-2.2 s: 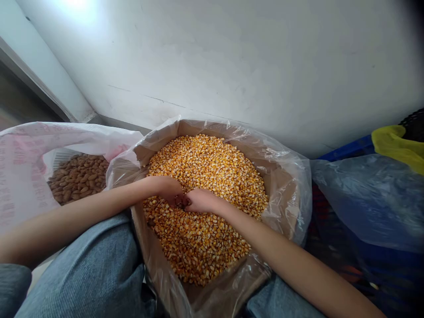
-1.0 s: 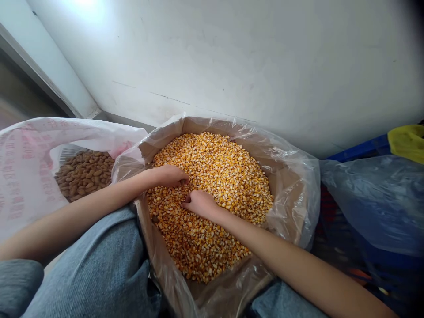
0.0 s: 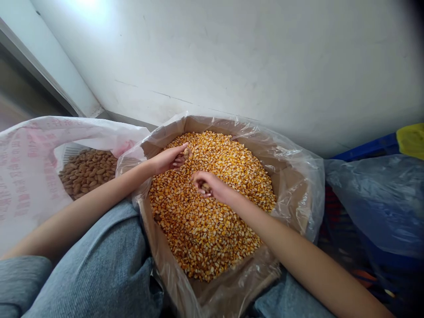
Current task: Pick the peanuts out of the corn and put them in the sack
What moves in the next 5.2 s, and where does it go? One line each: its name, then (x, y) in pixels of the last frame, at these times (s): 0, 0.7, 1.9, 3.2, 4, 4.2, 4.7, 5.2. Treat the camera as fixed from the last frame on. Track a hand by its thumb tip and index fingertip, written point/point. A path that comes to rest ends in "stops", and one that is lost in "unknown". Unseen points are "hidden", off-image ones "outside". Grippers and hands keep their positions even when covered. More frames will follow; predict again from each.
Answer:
small bunch of peanuts: (185, 152) (181, 150) (181, 153) (170, 141) (174, 144) stops
handful of peanuts: (205, 187) (213, 175) hidden hidden hidden (188, 188) hidden hidden
left hand: (188, 145)/(188, 157) (181, 137)/(185, 152) (184, 141)/(184, 157) (170, 129)/(174, 142) (175, 131)/(177, 146) stops
right hand: (195, 179)/(189, 183) (209, 162)/(203, 161) (202, 168)/(203, 170) (150, 184)/(151, 184) (162, 218)/(163, 213) (180, 182)/(176, 185) (161, 220)/(154, 209) (199, 179)/(194, 180)

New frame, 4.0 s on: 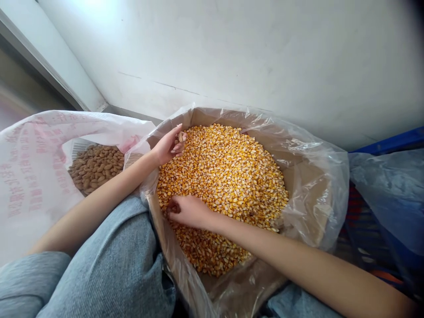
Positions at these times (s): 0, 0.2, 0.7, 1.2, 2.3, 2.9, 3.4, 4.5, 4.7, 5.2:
small bunch of peanuts: (182, 137) (181, 136) (181, 137) (180, 138) (182, 139) (185, 143) (191, 157) hidden hidden hidden
handful of peanuts: hidden (197, 184) hidden hidden hidden hidden (228, 161) stops
left hand: (182, 124)/(185, 139) (181, 123)/(185, 138) (182, 124)/(185, 139) (181, 126)/(184, 140) (184, 127)/(186, 142) (188, 130)/(188, 146) (198, 143)/(195, 160) (193, 203)/(199, 203) (198, 189)/(207, 187) (189, 174)/(189, 174)
right hand: (171, 213)/(171, 208) (189, 178)/(184, 180) (169, 215)/(162, 204) (206, 174)/(201, 175) (220, 178)/(218, 177) (199, 181)/(198, 178) (222, 150)/(221, 157) (223, 146)/(227, 156) (224, 145)/(226, 153) (223, 148)/(218, 154)

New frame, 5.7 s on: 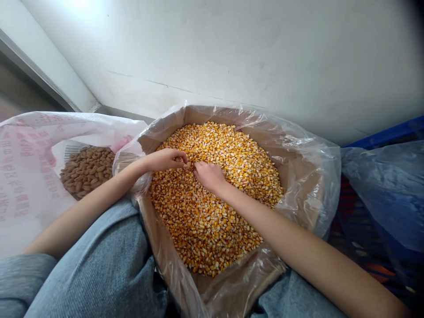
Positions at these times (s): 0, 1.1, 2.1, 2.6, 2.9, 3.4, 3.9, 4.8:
left hand: (189, 167)/(188, 167) outside (179, 179)/(182, 179) (184, 179)/(185, 176) (183, 180)/(187, 182) (182, 179)/(182, 178) (184, 181)/(187, 179) (195, 186)/(188, 158)
right hand: (197, 170)/(197, 169) (64, 121)/(79, 133) (191, 184)/(187, 182) (192, 192)/(191, 185) (196, 187)/(197, 185) (196, 175)/(194, 172) (189, 193)/(184, 188) (218, 148)/(215, 153)

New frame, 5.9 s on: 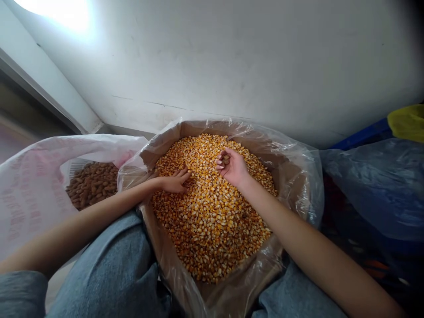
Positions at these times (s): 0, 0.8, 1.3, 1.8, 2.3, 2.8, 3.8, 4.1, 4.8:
handful of peanuts: (225, 160) (222, 163) (220, 169) (218, 176) (216, 184) (217, 181) (219, 175) stops
right hand: (225, 150)/(225, 154) (220, 154)/(220, 156) (206, 179)/(213, 180) (210, 196)/(218, 193) (204, 177)/(209, 183) (205, 197)/(207, 198) (209, 160)/(214, 169) stops

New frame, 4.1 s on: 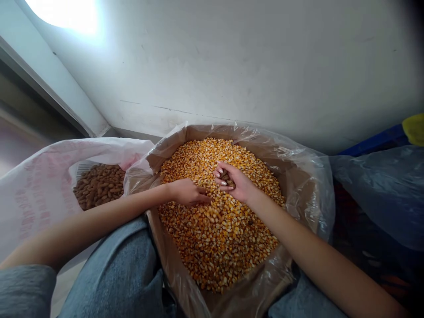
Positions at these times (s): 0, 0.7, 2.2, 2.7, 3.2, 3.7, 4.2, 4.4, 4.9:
handful of peanuts: (227, 178) (228, 179) hidden (236, 167) (246, 164) (252, 161) (252, 163) (255, 163) (250, 161)
left hand: (199, 198)/(204, 199) (177, 159)/(176, 163) (230, 180)/(226, 174) (209, 231)/(221, 241) (213, 218)/(219, 234) (211, 179)/(218, 167) (201, 224)/(219, 222) (202, 222)/(215, 219) (225, 195)/(229, 193)

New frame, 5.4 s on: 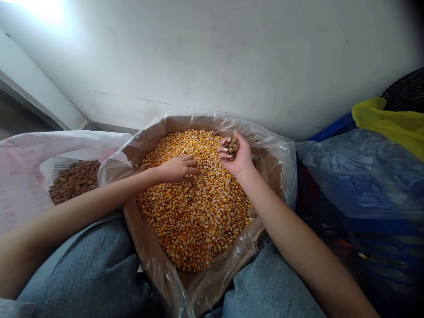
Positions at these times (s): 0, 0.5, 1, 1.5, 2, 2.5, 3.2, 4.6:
left hand: (195, 179)/(199, 175) (194, 167)/(198, 170) (199, 191)/(198, 194) (187, 191)/(189, 191) (188, 190)/(189, 187) (192, 198)/(192, 196) (194, 204)/(193, 203) (208, 155)/(211, 150)

